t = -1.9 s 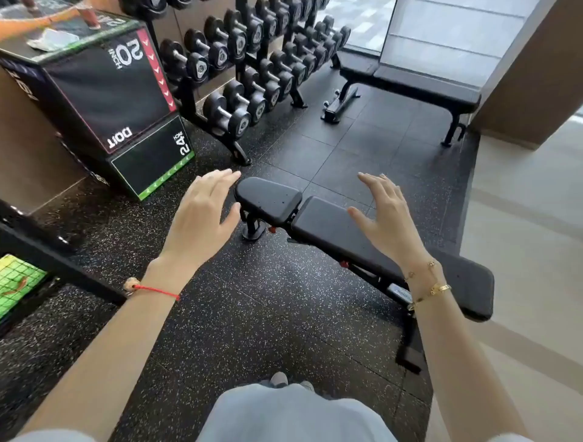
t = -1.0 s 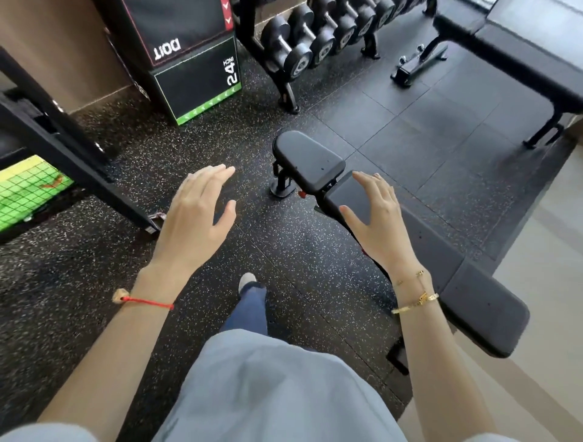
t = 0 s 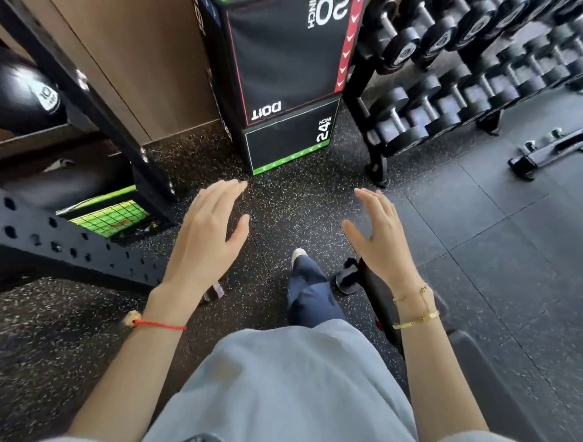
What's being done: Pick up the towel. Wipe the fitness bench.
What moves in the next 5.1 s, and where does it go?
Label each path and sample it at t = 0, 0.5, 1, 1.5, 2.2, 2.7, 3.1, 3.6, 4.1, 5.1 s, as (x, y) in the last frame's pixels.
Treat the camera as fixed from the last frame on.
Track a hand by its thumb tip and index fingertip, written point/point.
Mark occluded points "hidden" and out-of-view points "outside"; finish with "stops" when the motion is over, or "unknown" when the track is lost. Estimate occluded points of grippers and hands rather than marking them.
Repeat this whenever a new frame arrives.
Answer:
white folded towel: outside outside outside outside outside outside outside outside (303, 21) (394, 202)
left hand: (244, 214)/(241, 183) (252, 56)/(246, 33) outside outside outside outside outside outside outside (355, 137)/(364, 140)
right hand: (346, 221)/(356, 192) (338, 57)/(341, 34) (300, 1)/outside outside outside outside outside outside (305, 14)/(311, 15) (397, 199)/(405, 206)

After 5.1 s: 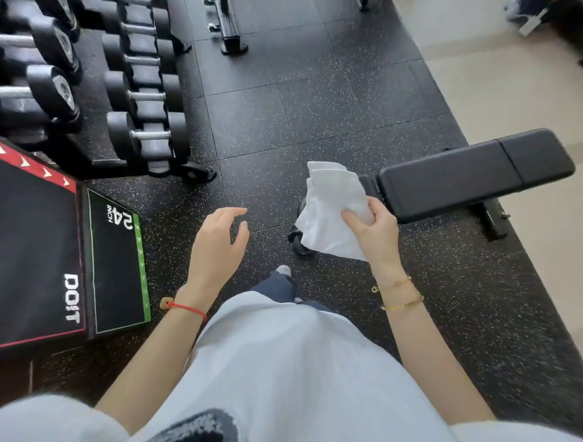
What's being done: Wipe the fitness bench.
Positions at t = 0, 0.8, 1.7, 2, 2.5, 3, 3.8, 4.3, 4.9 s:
white folded towel: (333, 210) (397, 179) (346, 204) (347, 209) (354, 209) (351, 201) (357, 218) (329, 223) (366, 224)
left hand: (242, 223)/(244, 212) (318, 201)/(315, 192) (314, 214)/(310, 206) (314, 209)/(311, 199) (313, 210)/(311, 201) (312, 212)/(311, 201) (312, 212)/(309, 201) (301, 222)/(297, 211) (321, 211)/(315, 202)
right hand: (343, 210)/(350, 205) (396, 180)/(398, 174) (348, 199)/(348, 179) (333, 210)/(329, 196) (341, 205)/(337, 193) (338, 196)/(334, 184) (349, 215)/(342, 203) (317, 224)/(309, 213) (357, 220)/(352, 207)

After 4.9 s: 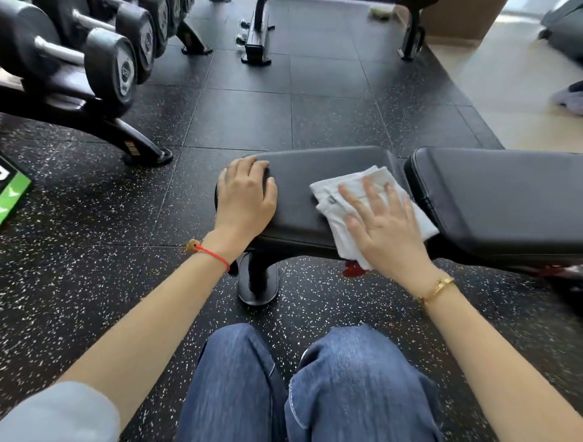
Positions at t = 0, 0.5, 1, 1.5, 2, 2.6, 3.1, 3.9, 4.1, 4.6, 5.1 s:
white folded towel: (370, 214) (376, 209) (349, 202) (326, 197) (389, 212) (373, 217) (330, 183) (377, 185) (329, 165) (283, 166) (372, 186)
left hand: (269, 179)/(263, 164) (267, 183)/(263, 164) (267, 185)/(262, 164) (266, 185)/(262, 164) (265, 184)/(262, 164) (265, 184)/(262, 164) (266, 185)/(263, 164) (265, 184)/(263, 164) (260, 184)/(260, 160) (222, 186)/(226, 163) (288, 185)/(289, 163)
right hand: (350, 214)/(343, 184) (356, 208)/(349, 179) (330, 204)/(319, 176) (305, 201)/(298, 173) (372, 208)/(367, 181) (353, 219)/(344, 188) (311, 183)/(305, 156) (360, 178)/(355, 156) (307, 164)/(304, 141) (260, 169)/(254, 146) (353, 183)/(349, 158)

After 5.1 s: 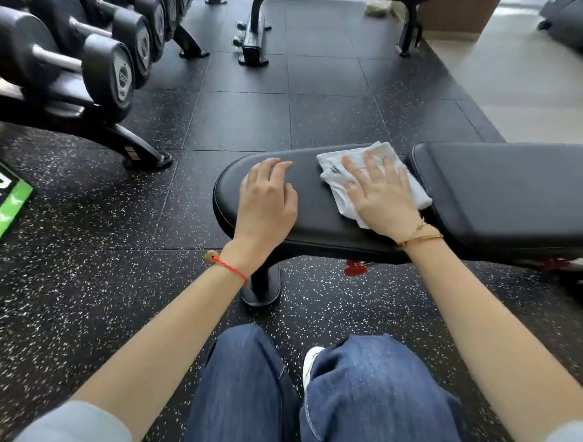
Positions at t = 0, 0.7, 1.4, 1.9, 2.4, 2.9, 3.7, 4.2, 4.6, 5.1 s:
white folded towel: (371, 184) (380, 183) (431, 199) (458, 181) (480, 187) (482, 197) (464, 168) (475, 165) (508, 181) (499, 201)
left hand: (285, 185)/(286, 163) (333, 187)/(329, 173) (382, 191)/(373, 169) (385, 193)/(378, 172) (396, 189)/(383, 170) (407, 193)/(399, 169) stops
right hand: (351, 182)/(346, 156) (362, 180)/(357, 156) (430, 202)/(419, 178) (465, 182)/(452, 158) (484, 190)/(472, 166) (489, 203)/(473, 176) (450, 170)/(447, 145) (456, 168)/(449, 146) (494, 182)/(485, 158) (488, 205)/(473, 178)

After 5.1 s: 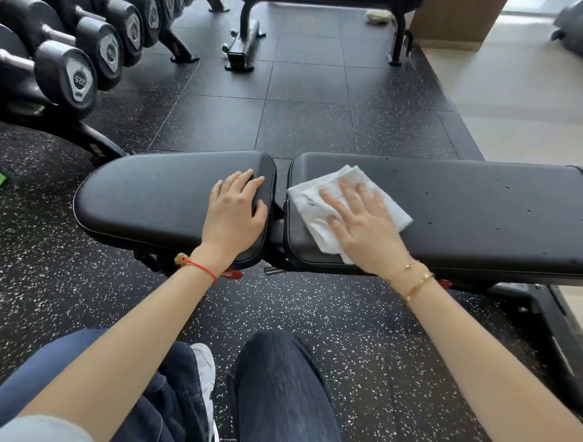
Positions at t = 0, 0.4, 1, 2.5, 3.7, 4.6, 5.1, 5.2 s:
white folded towel: (346, 211) (326, 185) (375, 221) (325, 176) (396, 207) (437, 201) (459, 215) (458, 192)
left hand: (259, 200)/(259, 177) (259, 201)/(259, 177) (258, 201)/(258, 177) (260, 201)/(259, 177) (335, 212)/(337, 191) (335, 214)/(335, 195) (348, 206)/(339, 196) (357, 204)/(343, 195)
right hand: (332, 215)/(325, 187) (306, 190)/(303, 165) (356, 225)/(352, 196) (306, 181)/(300, 159) (376, 207)/(376, 180) (418, 200)/(413, 177) (447, 220)/(433, 193) (442, 194)/(431, 171)

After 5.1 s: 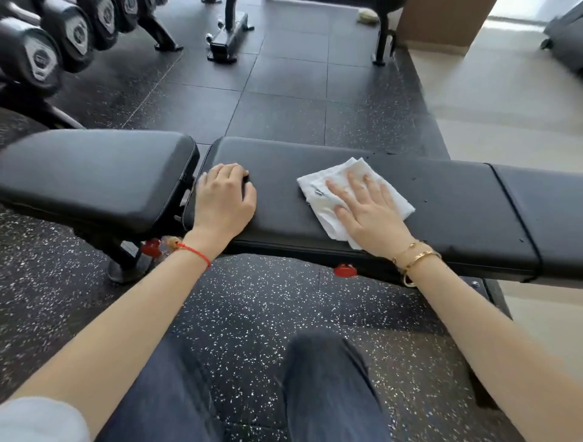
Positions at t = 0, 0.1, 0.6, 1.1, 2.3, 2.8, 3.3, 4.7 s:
white folded towel: (353, 200) (361, 180) (387, 177) (364, 179) (394, 206) (390, 217) (377, 200) (403, 180)
left hand: (246, 185)/(242, 176) (255, 184)/(247, 176) (261, 189)/(253, 171) (259, 187)/(252, 169) (259, 188)/(251, 169) (284, 187)/(282, 170) (306, 193)/(303, 177) (305, 194)/(305, 180)
right hand: (340, 204)/(332, 178) (344, 180)/(340, 158) (372, 180)/(364, 157) (352, 183)/(343, 160) (384, 210)/(371, 187) (378, 223)/(366, 194) (363, 208)/(351, 181) (382, 185)/(376, 161)

